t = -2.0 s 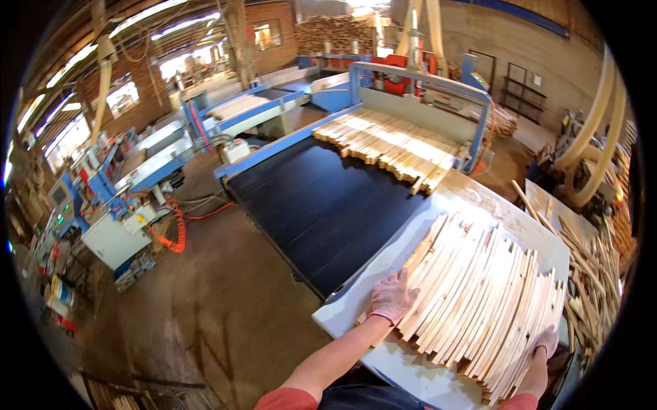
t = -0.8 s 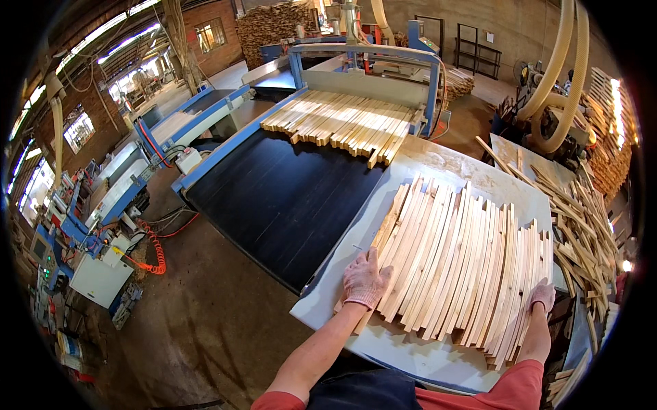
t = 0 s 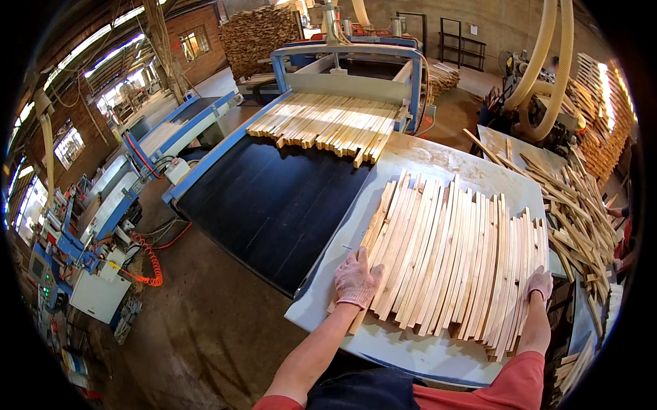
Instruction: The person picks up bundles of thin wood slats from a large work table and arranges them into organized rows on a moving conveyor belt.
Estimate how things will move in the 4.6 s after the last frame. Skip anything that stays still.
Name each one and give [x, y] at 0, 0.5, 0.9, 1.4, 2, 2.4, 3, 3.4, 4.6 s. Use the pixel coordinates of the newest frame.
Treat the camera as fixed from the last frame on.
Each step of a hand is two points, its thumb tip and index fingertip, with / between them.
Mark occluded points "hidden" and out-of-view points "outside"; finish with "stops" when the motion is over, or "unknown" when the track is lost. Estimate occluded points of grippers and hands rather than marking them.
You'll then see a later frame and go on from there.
wide batch of pale wood slats: [453, 259] [453, 259] [452, 259] [454, 259] [447, 257] [441, 265] [417, 261] [398, 256] hidden
left hand: [380, 268]/[361, 248] [379, 268]/[360, 249] [379, 269]/[360, 249] [380, 268]/[362, 249] [377, 257]/[358, 236] [367, 250]/[346, 231] [350, 248]/[329, 230] [326, 232]/[312, 217] [422, 395]/[415, 395]
right hand: [543, 268]/[548, 273] [542, 267]/[547, 274] [542, 267]/[547, 274] [543, 265]/[547, 272] [554, 263]/[548, 269] [543, 273]/[549, 275] [521, 283]/[530, 276] [495, 281]/[512, 273] outside

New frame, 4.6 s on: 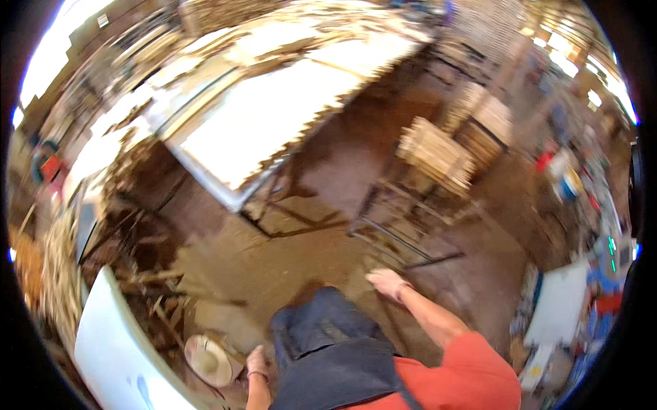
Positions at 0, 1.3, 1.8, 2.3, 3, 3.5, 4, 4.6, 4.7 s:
stacked bundle of pale wood slats: [436, 156] [436, 156] [436, 156] [436, 156] [436, 156] [436, 156] [468, 188] [475, 186] [477, 182]
left hand: [262, 349]/[268, 352] [424, 364]/[423, 363] [487, 363]/[483, 364] [485, 358]/[489, 361] [538, 224]/[530, 228] [512, 185]/[512, 187] [521, 184]/[523, 188] [513, 180]/[512, 185] [515, 176]/[516, 183]
right hand: [367, 279]/[368, 275] [439, 207]/[446, 208] [508, 251]/[498, 240] [529, 234]/[526, 225] [509, 197]/[503, 190] [516, 186]/[512, 185] [504, 172]/[500, 174] [507, 174]/[502, 175] [510, 171]/[505, 173]

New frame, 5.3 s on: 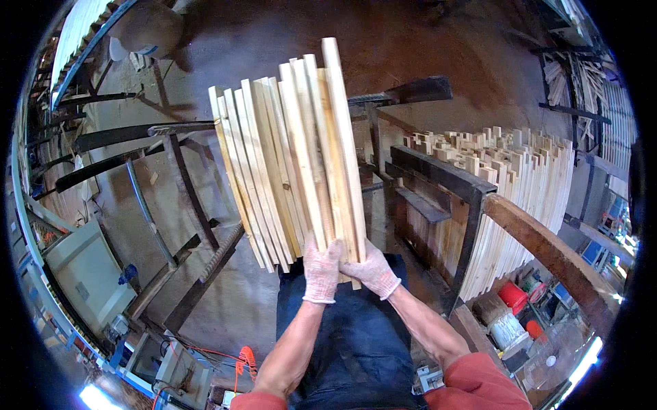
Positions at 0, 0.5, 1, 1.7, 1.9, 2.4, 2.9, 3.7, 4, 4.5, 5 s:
stacked bundle of pale wood slats: [293, 169] [286, 166] [291, 171] [292, 166] [292, 159] [222, 188] [146, 327] [121, 346] [90, 312] [52, 263] [41, 235]
left hand: [338, 239]/[325, 229] [313, 252]/[300, 259] [226, 193]/[235, 191] [242, 185]/[248, 168] [225, 184]/[235, 160] [125, 312]/[121, 239] [145, 393]/[136, 369] [125, 381]/[123, 367] [92, 347]/[93, 336] [52, 302]/[53, 289] [34, 265]/[38, 258]
right hand: [335, 261]/[344, 242] [312, 237]/[338, 254] [354, 167]/[374, 153] [344, 174]/[346, 170] [357, 170]/[357, 168] [347, 277]/[350, 217] [148, 382]/[135, 355] [103, 352]/[100, 337] [70, 315]/[69, 304] [36, 272]/[37, 262] [26, 234]/[28, 230]

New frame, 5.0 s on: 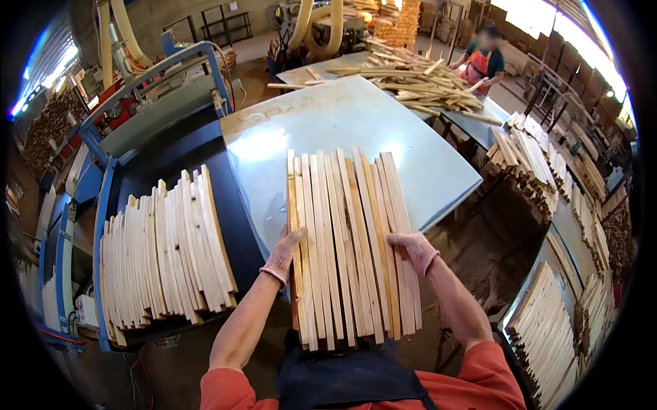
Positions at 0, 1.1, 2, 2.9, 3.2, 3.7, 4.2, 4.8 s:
wide batch of pale wood slats: [164, 254] [164, 254] [164, 254] [162, 262] [177, 257] [180, 255] [179, 254] [184, 254]
stacked bundle of pale wood slats: [349, 246] [344, 187] [347, 180] [356, 182] stops
left hand: [303, 230]/[300, 221] [325, 221]/[307, 206] [325, 229]/[313, 219] [156, 297]/[144, 290] stops
right hand: [389, 237]/[389, 238] [369, 211]/[378, 179] [370, 181]/[381, 154] [231, 215]/[252, 212] [224, 215]/[242, 212] [304, 200]/[307, 179] [307, 201]/[303, 188] [242, 223]/[249, 207]

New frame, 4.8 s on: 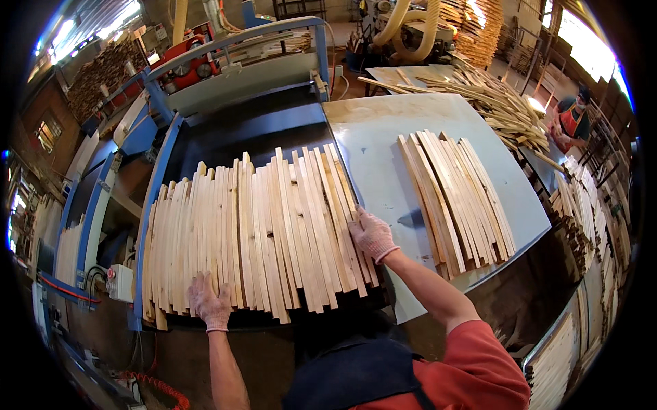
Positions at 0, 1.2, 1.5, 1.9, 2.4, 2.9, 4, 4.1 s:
wide batch of pale wood slats: [251, 236] [239, 153] stops
stacked bundle of pale wood slats: [456, 200] [456, 200] [456, 200] [456, 200] [460, 241] [451, 247] [456, 248] [456, 248]
left hand: [223, 287]/[205, 275] [163, 346]/[168, 340] [274, 409]/[273, 406] [277, 402]/[282, 395] [353, 392]/[360, 379] [414, 304]/[410, 284] [434, 284]/[420, 260] [434, 284]/[420, 261]
right hand: [351, 223]/[359, 207] [372, 239]/[383, 220] [370, 273]/[382, 253] [371, 274]/[387, 244] [449, 277]/[469, 253] [454, 278]/[468, 252] [524, 241]/[536, 219] [520, 243]/[532, 221]

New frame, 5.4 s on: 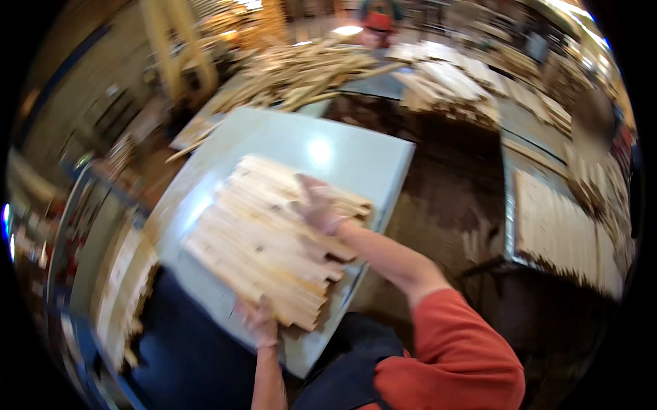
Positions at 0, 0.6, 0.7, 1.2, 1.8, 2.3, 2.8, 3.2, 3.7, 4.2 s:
left hand: [262, 299]/[245, 293] [337, 376]/[346, 368] [348, 379]/[355, 375] [376, 405]/[379, 405] [418, 390]/[424, 387] [417, 383]/[421, 378] [403, 385]/[410, 379] [343, 325]/[345, 331] [383, 252]/[379, 257] [401, 190]/[397, 196]
right hand: [293, 202]/[301, 176] [395, 327]/[397, 331] [410, 319]/[404, 322] [411, 302]/[418, 305] [398, 300]/[404, 301] [400, 297]/[405, 299] [417, 286]/[413, 283] [426, 266]/[428, 265] [449, 274]/[450, 274] [459, 203]/[455, 207]

